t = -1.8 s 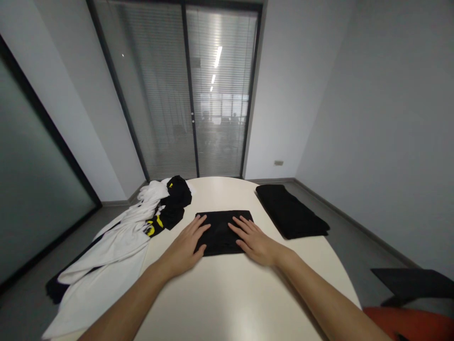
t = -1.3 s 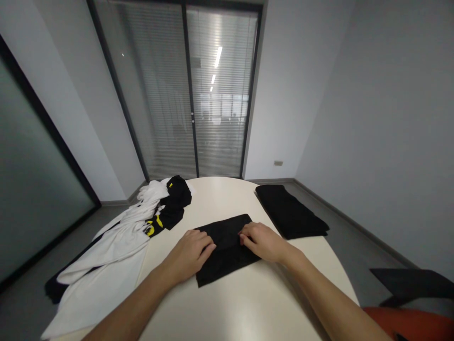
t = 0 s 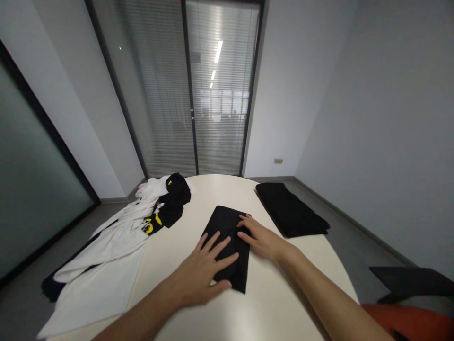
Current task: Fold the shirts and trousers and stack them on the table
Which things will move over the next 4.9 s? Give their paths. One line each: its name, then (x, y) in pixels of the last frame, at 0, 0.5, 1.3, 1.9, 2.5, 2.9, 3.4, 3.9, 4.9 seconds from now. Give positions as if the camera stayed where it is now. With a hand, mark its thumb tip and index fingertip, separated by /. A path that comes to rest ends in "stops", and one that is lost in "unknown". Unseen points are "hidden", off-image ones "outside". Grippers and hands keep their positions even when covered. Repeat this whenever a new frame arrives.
folded plain black garment: (226, 246) (223, 238) (238, 240) (252, 230) (275, 198) (288, 206) stops
black T-shirt with yellow and white print: (164, 210) (164, 210) (164, 210) (164, 210) (164, 210) (164, 210) (164, 210) (164, 210) (172, 203)
left hand: (227, 286)/(240, 255) (232, 273)/(236, 246) (228, 268)/(237, 253) (219, 252)/(218, 234) stops
right hand: (239, 235)/(236, 228) (236, 233)/(238, 223) (247, 229)/(245, 219) (260, 211)/(253, 205) (275, 179)/(271, 174) (291, 195)/(289, 189) (292, 193)/(290, 189) (263, 195)/(267, 189) (242, 214)/(242, 211)

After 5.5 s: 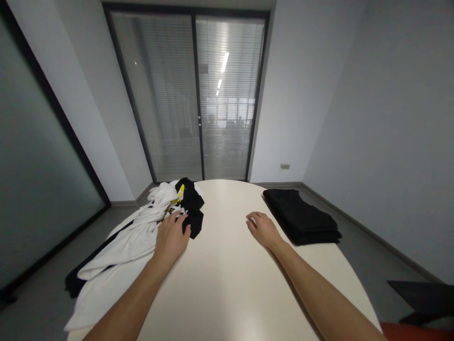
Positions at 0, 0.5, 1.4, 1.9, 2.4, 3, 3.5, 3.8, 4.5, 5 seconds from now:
black T-shirt with yellow and white print: (185, 214) (183, 216) (196, 216) (206, 226) (221, 230) (236, 241) (243, 264) stops
left hand: (186, 224)/(186, 216) (169, 221)/(170, 210) (145, 217)/(144, 207) (159, 222)/(159, 208) (156, 222)/(158, 210) (219, 257)/(219, 252) (226, 254)/(228, 247) (218, 236)/(218, 231) (231, 254)/(233, 235) (225, 238)/(219, 216)
right hand: (249, 221)/(247, 219) (217, 232)/(208, 216) (262, 188)/(260, 186) (238, 215)/(233, 207) (244, 236)/(248, 241) (252, 224)/(254, 215) (256, 218)/(260, 217) (261, 221)/(261, 215) (248, 225)/(251, 214) (241, 234)/(236, 228)

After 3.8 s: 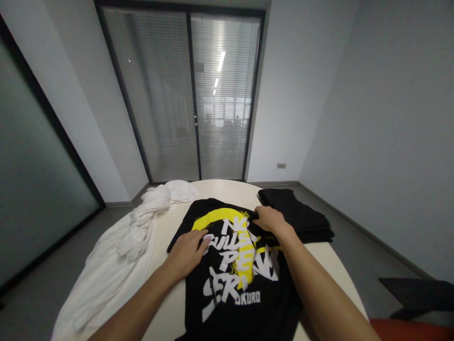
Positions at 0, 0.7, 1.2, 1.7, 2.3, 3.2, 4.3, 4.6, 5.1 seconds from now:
black T-shirt with yellow and white print: (234, 265) (233, 268) (232, 267) (232, 270) (233, 275) (233, 275) (236, 267) (232, 265) (226, 264)
left hand: (210, 238)/(210, 232) (223, 255)/(226, 236) (217, 239)/(211, 217) (221, 246)/(223, 246) (206, 238)/(208, 233) (213, 253)/(227, 253) (212, 231)/(202, 215) (210, 233)/(203, 218) (197, 222)/(191, 211)
right hand: (255, 221)/(255, 215) (241, 225)/(245, 214) (232, 235)/(228, 228) (234, 240)/(227, 236) (237, 253)/(228, 245) (240, 236)/(222, 216) (243, 199)/(244, 203) (239, 211)/(240, 202) (243, 204)/(243, 192)

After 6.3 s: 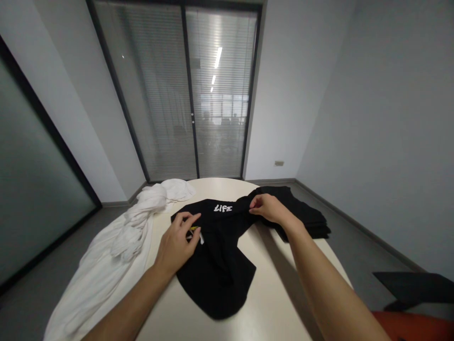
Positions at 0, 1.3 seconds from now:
black T-shirt with yellow and white print: (216, 246) (210, 226)
left hand: (198, 228)/(200, 214) (194, 234)/(200, 224)
right hand: (253, 212)/(251, 209) (239, 225)/(237, 205)

